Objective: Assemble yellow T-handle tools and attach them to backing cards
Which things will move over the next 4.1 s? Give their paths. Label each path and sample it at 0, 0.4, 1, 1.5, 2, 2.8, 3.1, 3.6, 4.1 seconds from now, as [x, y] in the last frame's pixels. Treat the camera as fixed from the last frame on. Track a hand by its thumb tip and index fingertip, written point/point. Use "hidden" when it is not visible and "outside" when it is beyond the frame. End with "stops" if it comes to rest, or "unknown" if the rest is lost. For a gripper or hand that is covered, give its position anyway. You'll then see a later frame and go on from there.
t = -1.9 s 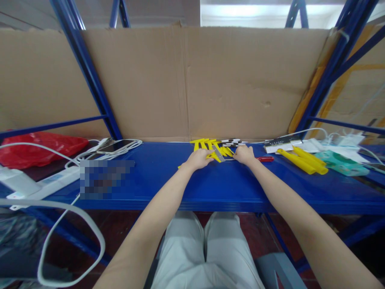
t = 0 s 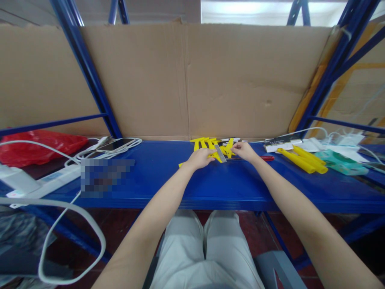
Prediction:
yellow scraper cover plate: [230, 147] [230, 145] [221, 153] [220, 154] [220, 154] [218, 152] [216, 150] [217, 151] [219, 155]
left hand: [213, 159]/[217, 151] [214, 160]/[216, 150] [214, 161]/[215, 145] [215, 161]/[215, 145] [215, 160]/[216, 145] [214, 155]/[216, 150] [211, 150]/[215, 147] [212, 154]/[215, 150] [215, 158]/[217, 153]
right hand: [231, 149]/[232, 150] [231, 144]/[232, 147] [220, 151]/[227, 152] [220, 153]/[225, 154] [219, 153]/[224, 154] [225, 144]/[230, 146] [228, 142]/[233, 145] [241, 150]/[236, 147] [243, 153]/[235, 151]

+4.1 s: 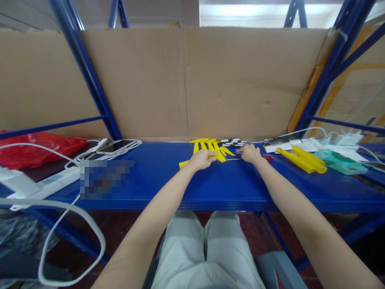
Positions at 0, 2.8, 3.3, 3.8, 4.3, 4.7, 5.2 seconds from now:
yellow scraper cover plate: [219, 156] [220, 159] [220, 160] [220, 160] [222, 160] stops
right hand: [242, 153]/[235, 152] [245, 153]/[243, 154] [243, 154]/[241, 155] [242, 156]/[240, 157] [228, 149]/[226, 151] [223, 152]/[222, 154] [222, 152]/[221, 155]

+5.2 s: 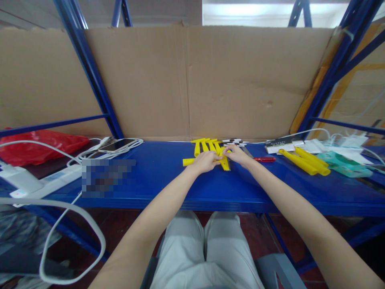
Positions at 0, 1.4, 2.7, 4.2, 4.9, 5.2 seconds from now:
yellow T-handle scraper body: [205, 161] [202, 158] [201, 157] [195, 164] stops
yellow scraper cover plate: [224, 162] [220, 153] [219, 150] [206, 146] stops
left hand: [219, 163]/[223, 159] [216, 155]/[217, 144] [212, 155]/[218, 146] [207, 151]/[206, 148] [208, 153]/[207, 150] [210, 152]/[209, 150]
right hand: [223, 153]/[223, 155] [218, 150]/[221, 150] [217, 147]/[223, 150] [244, 152]/[243, 153] [214, 147]/[216, 151] [212, 148]/[214, 152]

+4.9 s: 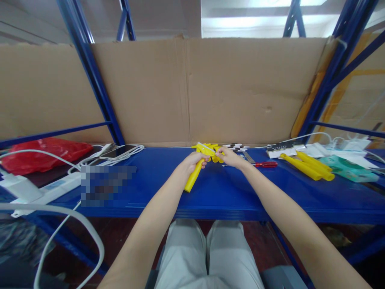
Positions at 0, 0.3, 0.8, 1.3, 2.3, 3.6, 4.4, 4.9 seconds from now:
yellow T-handle scraper body: [196, 171] [196, 170] [197, 171] [197, 170] [194, 171] [188, 165] stops
yellow scraper cover plate: [206, 151] [206, 150] [208, 151] [208, 150] [205, 150] [195, 149] stops
red-handled screwdriver: [263, 165] [263, 165] [263, 165] [263, 165] [263, 165] [259, 166] [244, 156] [244, 157]
left hand: [208, 158]/[207, 155] [210, 157]/[210, 155] [211, 157]/[210, 156] [213, 158]/[212, 156] [210, 155]/[209, 154] [197, 155]/[198, 156] stops
right hand: [214, 152]/[217, 156] [213, 153]/[215, 156] [210, 152]/[216, 152] [211, 153]/[216, 155] [209, 151]/[213, 152] [253, 170]/[255, 167] [238, 158]/[235, 158] [237, 158]/[234, 158]

